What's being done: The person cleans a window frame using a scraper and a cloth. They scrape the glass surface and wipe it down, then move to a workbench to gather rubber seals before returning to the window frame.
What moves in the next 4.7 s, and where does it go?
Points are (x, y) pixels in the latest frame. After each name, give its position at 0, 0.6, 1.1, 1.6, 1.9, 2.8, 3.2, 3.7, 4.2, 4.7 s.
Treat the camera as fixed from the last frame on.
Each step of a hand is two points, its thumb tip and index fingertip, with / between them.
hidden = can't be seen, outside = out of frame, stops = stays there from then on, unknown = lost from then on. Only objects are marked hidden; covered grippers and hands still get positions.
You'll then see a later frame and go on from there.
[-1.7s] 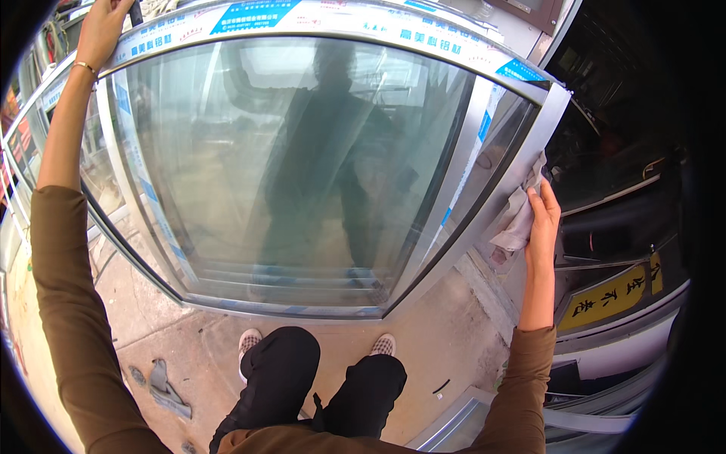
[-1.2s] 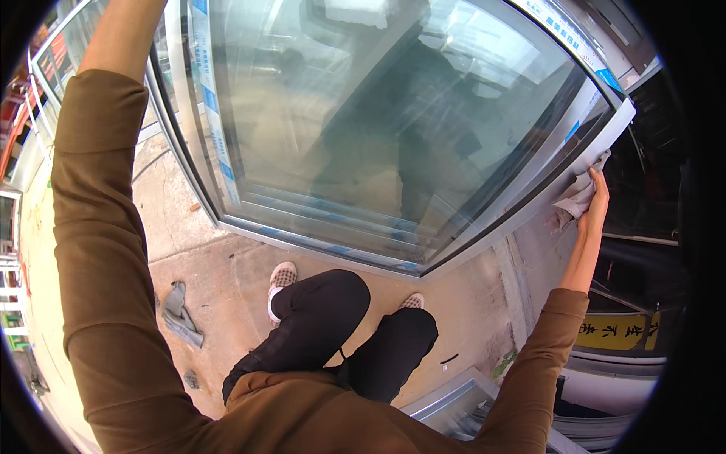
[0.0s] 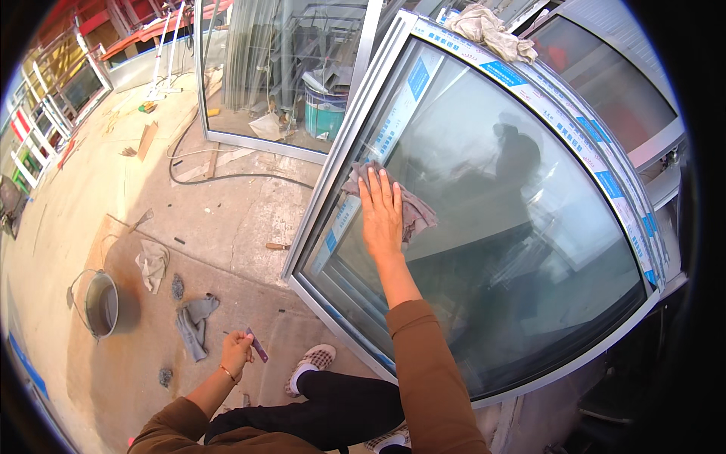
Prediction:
grey wiping cloth: (403, 207) (498, 326) (518, 352) (318, 342) (267, 326) (226, 322) stops
small hand scraper: (258, 346) (228, 345) (219, 324) (213, 319) (213, 319) hidden hidden hidden hidden hidden
left hand: (251, 334)/(249, 338) (224, 335)/(224, 339) (214, 314)/(214, 316) (273, 381)/(274, 349) (248, 344)/(239, 323) (384, 374)/(399, 350) (369, 387)/(378, 368) outside/(278, 444) (151, 420)/(155, 419) (89, 312)/(95, 324)
right hand: (375, 207)/(368, 181) (479, 336)/(473, 324) (525, 360)/(542, 344) (297, 360)/(299, 347) (352, 399)/(352, 383) (433, 405)/(437, 398) (392, 417)/(391, 415) outside (447, 388)/(442, 385) (250, 154)/(257, 164)

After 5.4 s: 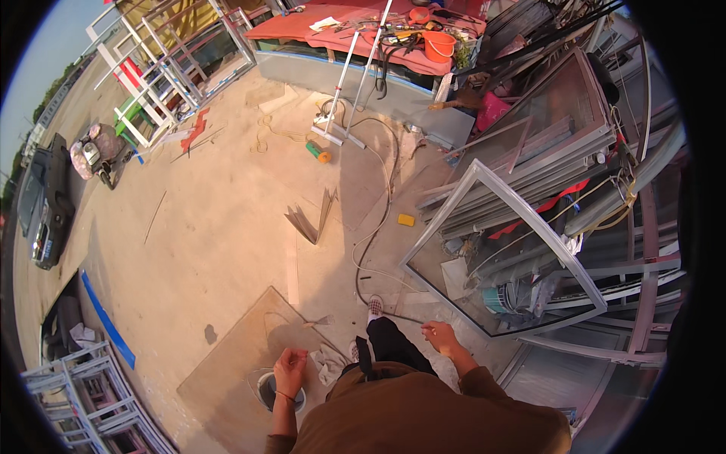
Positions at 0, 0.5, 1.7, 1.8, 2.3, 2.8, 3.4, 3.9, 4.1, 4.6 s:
bundle of black rubber seals: (383, 62) (383, 62) (383, 62) (383, 62) (383, 62) (383, 62) (383, 62) (383, 62) (403, 60) (391, 54)
wooden-handled hammer: hidden (410, 34) (410, 34) (410, 34) (410, 34) (417, 32) (388, 20) stops
left hand: (303, 359)/(303, 356) (301, 252)/(302, 248) (319, 69)/(320, 71) (319, 62)/(320, 63) (331, 49)/(330, 53) (349, 41)/(349, 44) (352, 43)/(351, 47) (356, 43)/(355, 47) (355, 41)/(355, 45) (377, 25)/(378, 28)
right hand: (424, 332)/(422, 330) (390, 209)/(389, 208) (380, 67)/(380, 69) (383, 66)/(383, 67) (399, 41)/(406, 46) (404, 39)/(410, 46) (393, 28)/(396, 28) (413, 36)/(415, 34) (411, 39)/(415, 36) (388, 24)/(392, 22)

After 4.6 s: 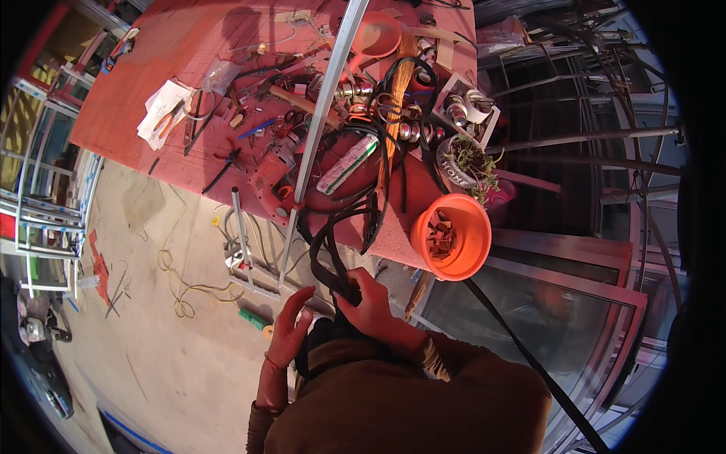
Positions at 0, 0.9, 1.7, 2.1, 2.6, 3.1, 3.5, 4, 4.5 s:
bundle of black rubber seals: (338, 261) (263, 338) (257, 368) (238, 391) (234, 404) (235, 392) (242, 385) (236, 384) (246, 380)
left hand: (307, 311)/(308, 296) (272, 356)/(271, 349) (253, 396)/(255, 390) (256, 432)/(256, 421) (223, 450)/(221, 438) (223, 432)/(222, 421) (231, 423)/(230, 409) (227, 420)/(227, 408) (234, 419)/(234, 408)
right hand: (338, 291)/(347, 274) (433, 111)/(436, 109) unknown

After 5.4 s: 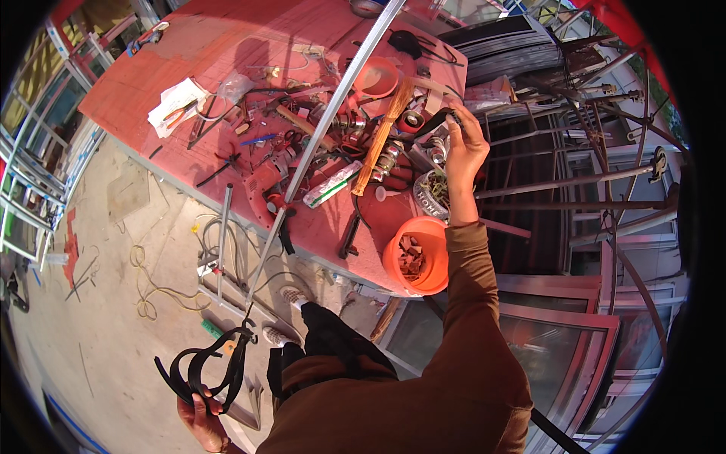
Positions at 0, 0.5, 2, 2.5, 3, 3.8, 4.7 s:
bundle of black rubber seals: (206, 372) (218, 358) (238, 345) (256, 334) (244, 341) (241, 337) (234, 429)
left hand: (197, 393)/(195, 384) (223, 379)/(221, 370) (239, 366)/(234, 355) (244, 360)/(237, 338) (229, 368)/(227, 358) (233, 364)/(230, 352) (236, 451)/(236, 445)
right hand: (449, 118)/(451, 107) (260, 348)/(251, 337) (380, 242)/(366, 228) (309, 299)/(295, 288) (395, 174)/(400, 170) (438, 158)/(432, 152) (258, 413)/(252, 410)

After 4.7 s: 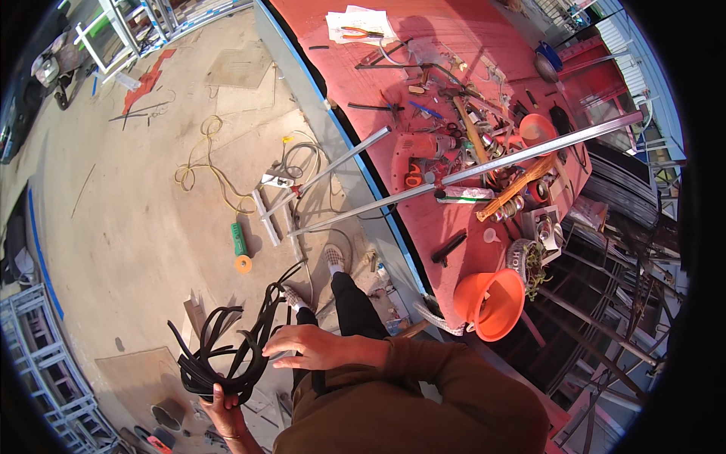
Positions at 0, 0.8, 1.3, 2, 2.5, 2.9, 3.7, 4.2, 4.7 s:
bundle of black rubber seals: (227, 358) (258, 320) (242, 330) (236, 426) outside outside outside outside outside
left hand: (215, 383)/(214, 375) (256, 338)/(255, 339) (240, 347)/(241, 347) (242, 437)/(244, 437) outside outside outside outside outside
right hand: (281, 362)/(273, 354) (333, 297)/(335, 295) (328, 293)/(328, 292) (325, 263)/(325, 262) (242, 287)/(245, 285) (171, 299)/(174, 298) (157, 384)/(159, 380) (141, 420)/(142, 417) outside/(165, 453)

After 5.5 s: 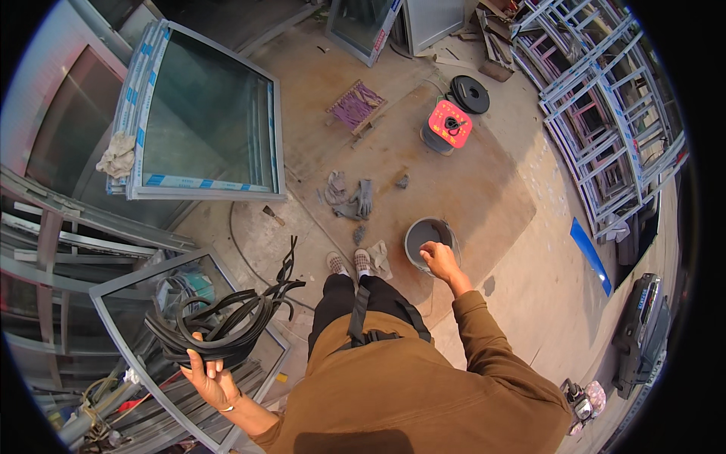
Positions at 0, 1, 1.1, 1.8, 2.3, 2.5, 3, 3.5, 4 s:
bundle of black rubber seals: (221, 327) (198, 158) (208, 129) (262, 42) (270, 24) (282, 18) (309, 30) (314, 45) (314, 45)
purple woven folding stool: (356, 107) (356, 107) (356, 107) (356, 107) (356, 107) (356, 107) (356, 107) (387, 103) (400, 149)
left hand: (186, 350)/(182, 335) (182, 66)/(185, 70) (211, 27)/(212, 33) outside outside outside outside (343, 27)/(339, 29) (349, 33)/(347, 35)
right hand: (422, 253)/(422, 251) (447, 147)/(447, 149) (451, 115)/(450, 117) (481, 133)/(480, 137) (429, 55)/(430, 59) (412, 33)/(412, 37) (395, 5)/(395, 9) (381, 45)/(381, 47) (382, 96)/(381, 98)

